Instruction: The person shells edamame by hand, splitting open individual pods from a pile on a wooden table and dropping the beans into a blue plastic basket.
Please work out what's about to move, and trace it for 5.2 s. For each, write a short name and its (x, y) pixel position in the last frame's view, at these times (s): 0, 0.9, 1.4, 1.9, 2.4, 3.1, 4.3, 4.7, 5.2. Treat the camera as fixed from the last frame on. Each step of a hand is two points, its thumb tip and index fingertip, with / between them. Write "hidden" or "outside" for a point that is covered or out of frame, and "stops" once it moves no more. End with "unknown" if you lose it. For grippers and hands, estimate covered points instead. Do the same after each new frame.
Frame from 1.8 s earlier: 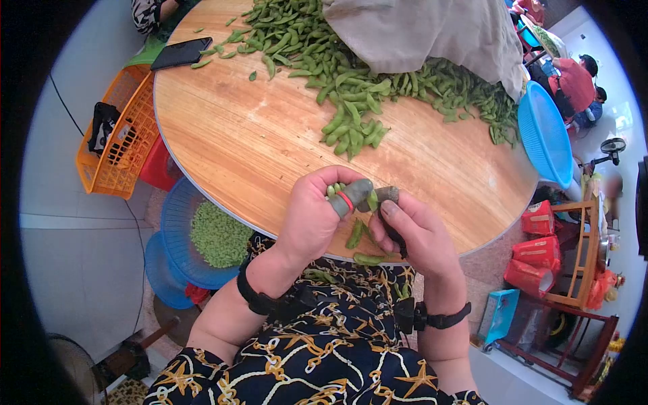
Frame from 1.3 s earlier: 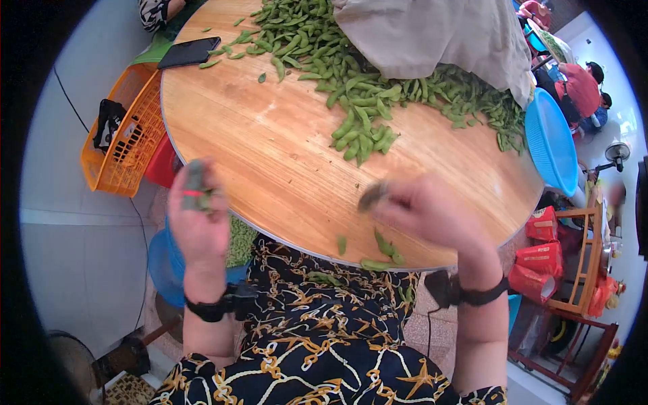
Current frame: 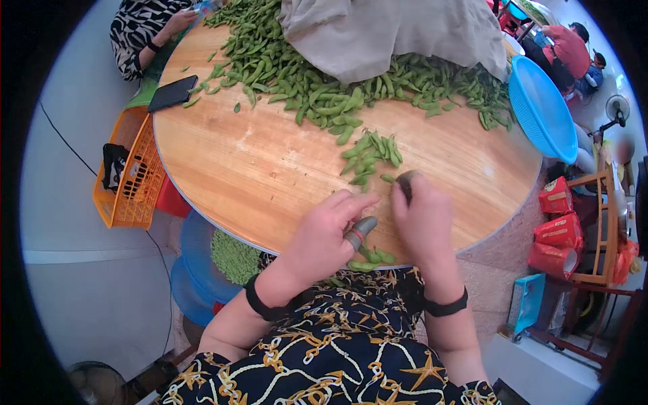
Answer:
small black-handled knife: (404, 189) (388, 209) (377, 222) (384, 187) (399, 220) (367, 246) (382, 208) (387, 240) (370, 244)
green edamame pod: (388, 178) (361, 196) (353, 215) (330, 210) (336, 203) (347, 212) (325, 213) hidden hidden
green edamame pod: hidden hidden (355, 197) (355, 197) (355, 197) (355, 197) (355, 197) (359, 218) (347, 209)
left hand: (370, 225)/(374, 206) (362, 208)/(359, 210) (357, 224)/(353, 209) (318, 220)/(336, 203) (354, 215)/(361, 203) (341, 204)/(337, 209) (312, 204)/(319, 191) (345, 227)/(355, 206) (346, 218)/(346, 214)
right hand: (397, 187)/(406, 190) (376, 218)/(374, 239) (365, 217)/(363, 233) (372, 186)/(384, 187) (371, 222)/(373, 222) (363, 222)/(356, 243) (368, 207)/(375, 204) (366, 221)/(365, 231) (365, 228)/(361, 246)

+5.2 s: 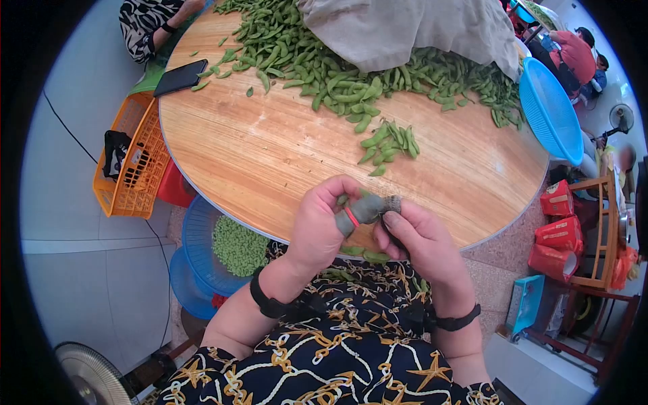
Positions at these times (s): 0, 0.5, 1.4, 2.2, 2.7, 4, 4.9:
small black-handled knife: (393, 233) hidden hidden (438, 176) (433, 167) (411, 210) (418, 193)
green edamame pod: (369, 196) (369, 193) (381, 214) (394, 224) hidden hidden hidden
green edamame pod: hidden hidden hidden (413, 143) (416, 144) (380, 181) (386, 189)
left hand: (371, 204)/(368, 201) (372, 209)/(370, 190) (374, 200)/(378, 188) (378, 214)/(378, 207) (389, 218)/(395, 210) (397, 203)/(388, 194) (381, 195)/(387, 170)
right hand: (389, 215)/(383, 235) (383, 198)/(379, 210) (395, 200)/(384, 205) (416, 176)/(410, 176) (421, 160)/(431, 161) (395, 204)/(390, 206) (396, 191)/(398, 181)

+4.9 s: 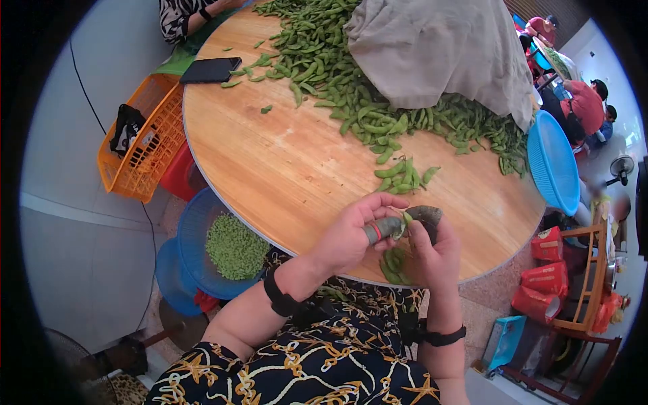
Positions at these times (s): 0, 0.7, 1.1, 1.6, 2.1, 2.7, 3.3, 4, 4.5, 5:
small black-handled knife: (429, 229) (413, 259) hidden hidden hidden (412, 260) (422, 231) (442, 211) (425, 261) (417, 272)
green edamame pod: (404, 222) (395, 243) (379, 246) (306, 218) (364, 227) (392, 246) (403, 235) (404, 245) hidden hidden
green edamame pod: hidden hidden hidden hidden hidden hidden hidden (420, 200) (411, 234) (401, 254)
left hand: (398, 226)/(405, 204) (401, 224)/(401, 223) (375, 218)/(384, 221) (296, 199)/(303, 196) (356, 205)/(362, 207) (400, 220)/(400, 225) (401, 230)/(398, 221) (399, 232)/(408, 221) (407, 224)/(411, 219) (410, 255)/(415, 244)
right hand: (411, 224)/(413, 215) (411, 239)/(403, 252) (396, 238)/(384, 241) (267, 111)/(274, 104) (380, 253)/(381, 245) (410, 239)/(402, 257) (413, 227)/(411, 234) (432, 209)/(440, 206) (426, 240)/(413, 255) (411, 250)/(404, 260)

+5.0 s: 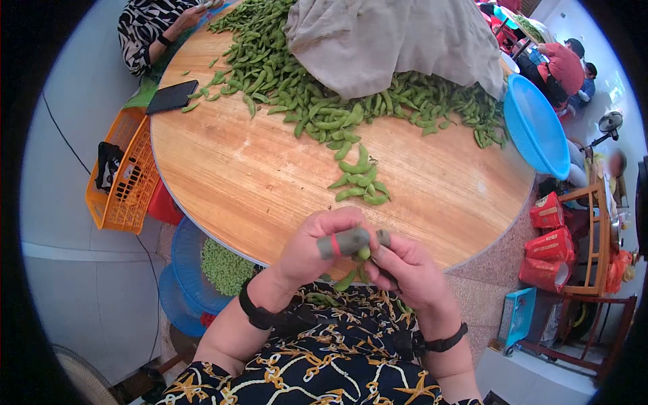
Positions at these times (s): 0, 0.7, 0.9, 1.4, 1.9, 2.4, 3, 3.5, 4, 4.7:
small black-handled knife: (385, 269) (402, 231) (401, 231) (399, 233) (396, 234) (403, 224) (411, 213) (385, 258) (390, 251) (396, 241)
green edamame pod: (362, 252) (368, 237) (366, 240) (362, 248) (368, 249) (360, 248) (367, 234) hidden hidden hidden
edamame stem with pods: hidden hidden hidden hidden hidden hidden (383, 190) (360, 211) (364, 219) (368, 217)
left hand: (367, 254)/(374, 240) (372, 239)/(382, 206) (369, 267)/(383, 253) (354, 235)/(355, 226) (371, 247)/(367, 232) (355, 234)/(362, 223) (359, 218)/(366, 210) (361, 222)/(365, 209) (363, 230)/(366, 219) (354, 219)/(363, 205)
right hand: (375, 247)/(369, 258) (383, 225)/(380, 220) (387, 237)/(384, 240) (375, 235)/(373, 239) (377, 227)/(374, 231) (375, 224)/(372, 228) (391, 207)/(396, 204) (383, 236)/(375, 255) (370, 241)/(362, 248) (376, 235)/(381, 245)

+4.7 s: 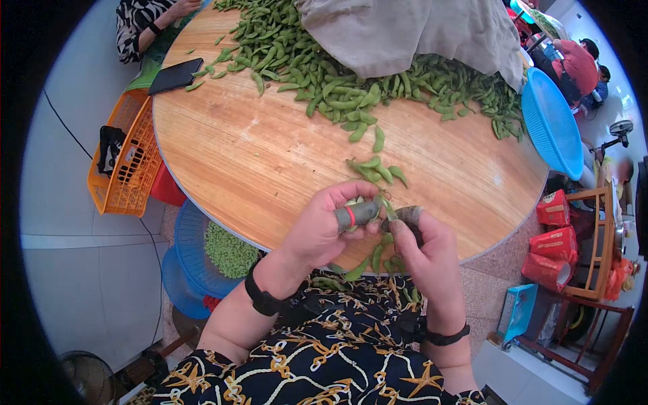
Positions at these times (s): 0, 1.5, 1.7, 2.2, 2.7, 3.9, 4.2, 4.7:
small black-handled knife: (413, 232) (389, 236) (383, 240) (369, 242) hidden (377, 246) (378, 248) hidden
edamame stem with pods: (386, 206) (330, 189) (341, 183) (327, 183) (345, 219) (337, 183) (312, 182) (319, 195)
left hand: (371, 207)/(380, 192) (353, 217)/(357, 221) (355, 221)/(359, 219) (349, 219)/(353, 215) (334, 268)/(349, 276) (356, 203)/(350, 204) (359, 198)/(344, 197) (376, 217)/(372, 207)
right hand: (393, 225)/(397, 236) (364, 236)/(367, 230) (365, 232)/(373, 228) (354, 233)/(366, 239) (357, 223)/(343, 211) (368, 227)/(364, 246) (374, 227)/(364, 247) (377, 222)/(373, 235)

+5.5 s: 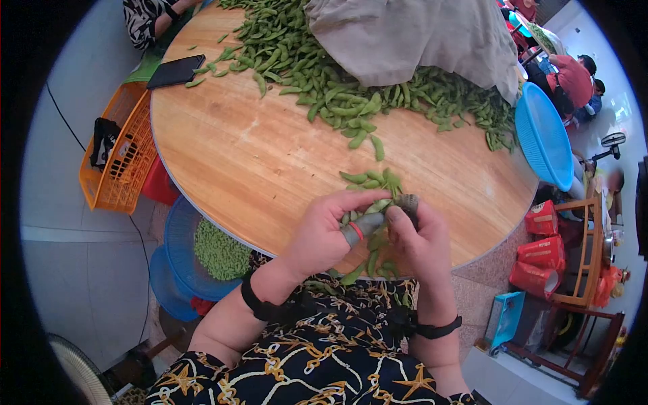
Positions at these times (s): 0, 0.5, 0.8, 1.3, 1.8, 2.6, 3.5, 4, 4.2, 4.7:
small black-handled knife: hidden hidden hidden (404, 231) (412, 245) (406, 235) (391, 245) (398, 252) (400, 257) hidden
green edamame pod: hidden hidden hidden hidden hidden (382, 214) (378, 211) (380, 224) (382, 229) (388, 221)
left hand: (377, 224)/(385, 195) (390, 244)/(398, 227) (373, 222)/(378, 213) (371, 225)/(388, 208) (373, 222)/(380, 208) (374, 208)/(372, 206) (370, 199)/(364, 194) (378, 212)/(381, 205) (378, 224)/(385, 220) (383, 217)/(387, 200)
right hand: (388, 213)/(386, 214) (401, 217)/(400, 224) (391, 212)/(391, 216) (382, 219)/(393, 220) (394, 255)/(406, 248) (381, 229)/(391, 221) (390, 223)/(379, 243) (392, 224)/(382, 236) (389, 228)/(378, 235) (394, 230)/(382, 231)

